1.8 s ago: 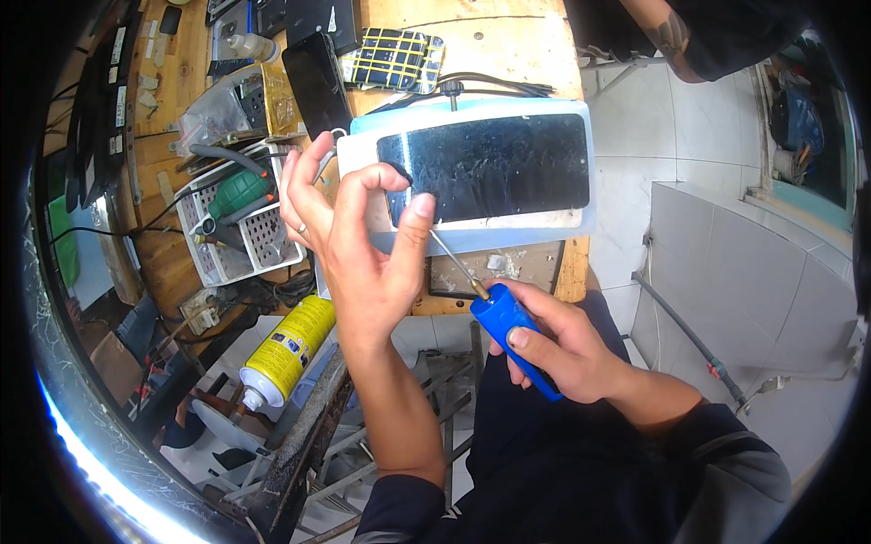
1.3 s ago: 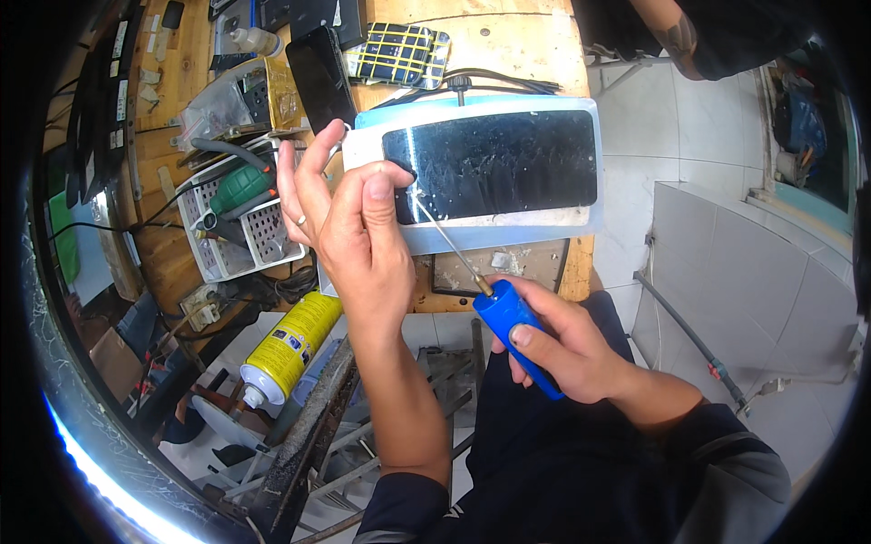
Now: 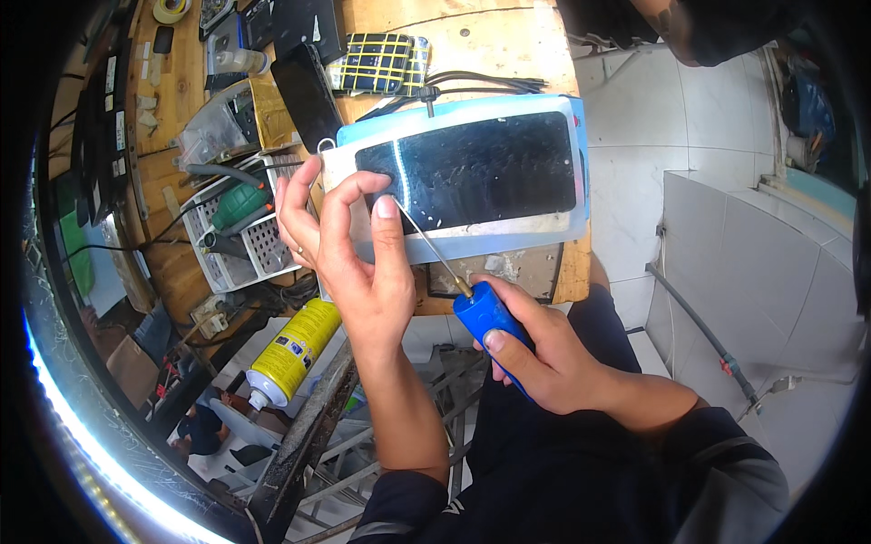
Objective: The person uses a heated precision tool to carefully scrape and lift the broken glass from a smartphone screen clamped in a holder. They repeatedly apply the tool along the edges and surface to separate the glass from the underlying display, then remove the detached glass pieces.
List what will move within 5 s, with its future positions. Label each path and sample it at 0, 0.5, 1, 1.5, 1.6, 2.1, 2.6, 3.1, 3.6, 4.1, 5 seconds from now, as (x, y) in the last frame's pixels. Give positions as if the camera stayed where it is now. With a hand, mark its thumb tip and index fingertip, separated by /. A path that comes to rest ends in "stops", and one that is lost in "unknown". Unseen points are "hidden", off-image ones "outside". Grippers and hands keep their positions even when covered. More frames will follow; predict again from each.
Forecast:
blue rotary tool with metal rod tip: (490, 324) (488, 322) (492, 321) (491, 322) (493, 320) (552, 310) (552, 336) (573, 339) (565, 339) (602, 323) (655, 229)
left hand: (385, 202)/(379, 187) (378, 200)/(376, 185) (379, 208)/(375, 186) (382, 211)/(379, 191) (382, 201)/(375, 187) (392, 192)/(368, 184) (426, 190)/(394, 174) (507, 205)/(434, 140) (463, 224)/(420, 182) (511, 225)/(437, 185) (506, 184)/(435, 180)
right hand: (487, 333)/(478, 279) (485, 337)/(473, 289) (487, 335)/(474, 280) (488, 332)/(472, 285) (493, 333)/(474, 285) (548, 322)/(532, 266) (557, 346)/(538, 289) (581, 353)/(554, 300) (573, 354)/(543, 302) (607, 338)/(573, 292) (665, 245)/(621, 190)

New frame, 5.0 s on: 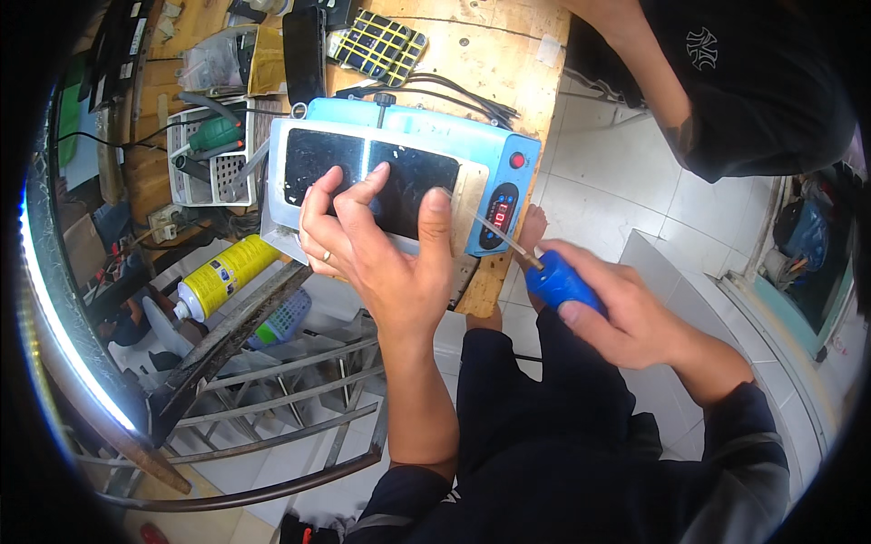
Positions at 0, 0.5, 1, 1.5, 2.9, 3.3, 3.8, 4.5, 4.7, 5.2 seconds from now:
blue rotary tool with metal rod tip: (563, 287) (568, 283) (567, 264) (490, 127) (652, 229) (672, 387) (767, 343) (854, 244) hidden hidden
left hand: (435, 198)/(378, 172) (427, 206)/(381, 175) (419, 216)/(383, 175) (460, 245)/(421, 169) (402, 333)/(407, 329) (396, 295)/(401, 272) (730, 262)/(737, 248) (829, 172)/(828, 172) unknown
right hand: (566, 305)/(547, 240) (573, 299)/(549, 237) (580, 282)/(565, 214) (468, 174)/(506, 69) (598, 237)/(654, 164) (658, 375)/(674, 369) (742, 324)/(749, 320) (835, 237)/(826, 226) unknown

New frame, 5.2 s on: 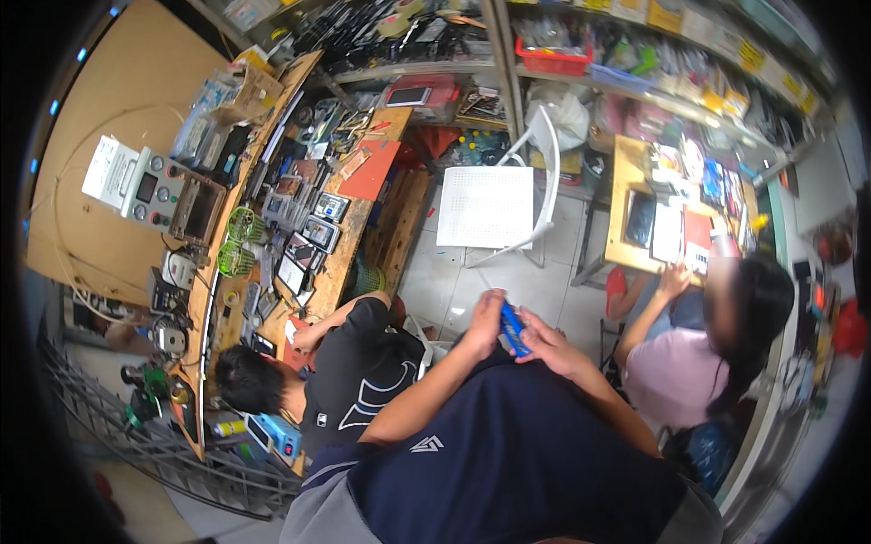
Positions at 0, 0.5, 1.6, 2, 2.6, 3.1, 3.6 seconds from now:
blue rotary tool with metal rod tip: (510, 326) (377, 170) (351, 119) (351, 119) (351, 119) (351, 119) hidden
left hand: (499, 290)/(502, 291) (388, 175)/(373, 172) (430, 215)/(432, 205) (404, 305)/(403, 300) (446, 342)/(443, 339) (462, 381)/(456, 378) (455, 470)/(453, 466)
right hand: (522, 333)/(521, 313) (564, 251)/(568, 246) (585, 148)/(588, 148) (552, 128)/(547, 119) (569, 123)/(573, 119) (572, 109)/(577, 111) (418, 422)/(423, 420)

